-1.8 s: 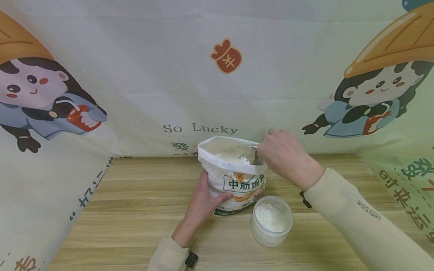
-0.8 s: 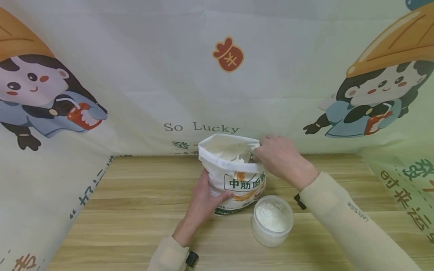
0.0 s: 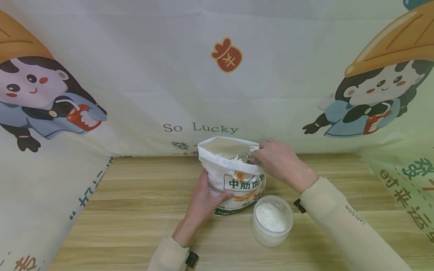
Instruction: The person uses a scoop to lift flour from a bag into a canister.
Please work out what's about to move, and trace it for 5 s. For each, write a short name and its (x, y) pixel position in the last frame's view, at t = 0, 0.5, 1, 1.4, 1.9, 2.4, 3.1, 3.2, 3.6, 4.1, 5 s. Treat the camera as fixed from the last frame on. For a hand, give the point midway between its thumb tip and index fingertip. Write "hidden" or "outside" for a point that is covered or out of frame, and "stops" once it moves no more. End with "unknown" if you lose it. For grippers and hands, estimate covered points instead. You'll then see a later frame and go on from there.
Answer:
metal scoop: (247, 158) (246, 158) (245, 157) (246, 155) (249, 153) (251, 151) (258, 152) (259, 152) (264, 154) (270, 156) (281, 163)
right hand: (246, 160) (245, 160) (247, 157) (248, 156) (253, 154) (256, 153) (264, 154) (265, 154) (270, 157) (275, 159) (286, 166)

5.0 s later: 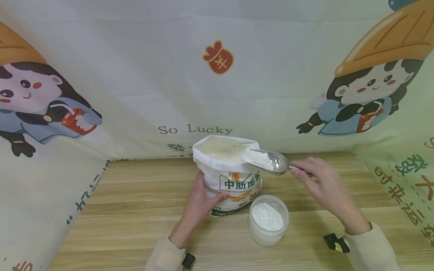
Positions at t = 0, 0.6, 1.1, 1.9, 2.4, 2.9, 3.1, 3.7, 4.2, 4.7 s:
metal scoop: (276, 163) (286, 171) (293, 178) (304, 191) (306, 199) (306, 204) (305, 204) (301, 204) stops
right hand: (281, 166) (289, 173) (295, 179) (306, 189) (308, 198) (309, 199) (309, 199) (303, 197) stops

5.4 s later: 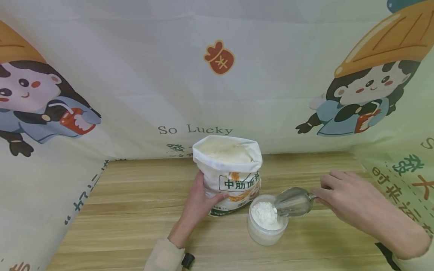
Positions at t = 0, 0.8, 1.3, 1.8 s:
metal scoop: (300, 202) (301, 203) (308, 195) (306, 196)
right hand: (302, 194) (307, 199) (311, 196) (312, 201)

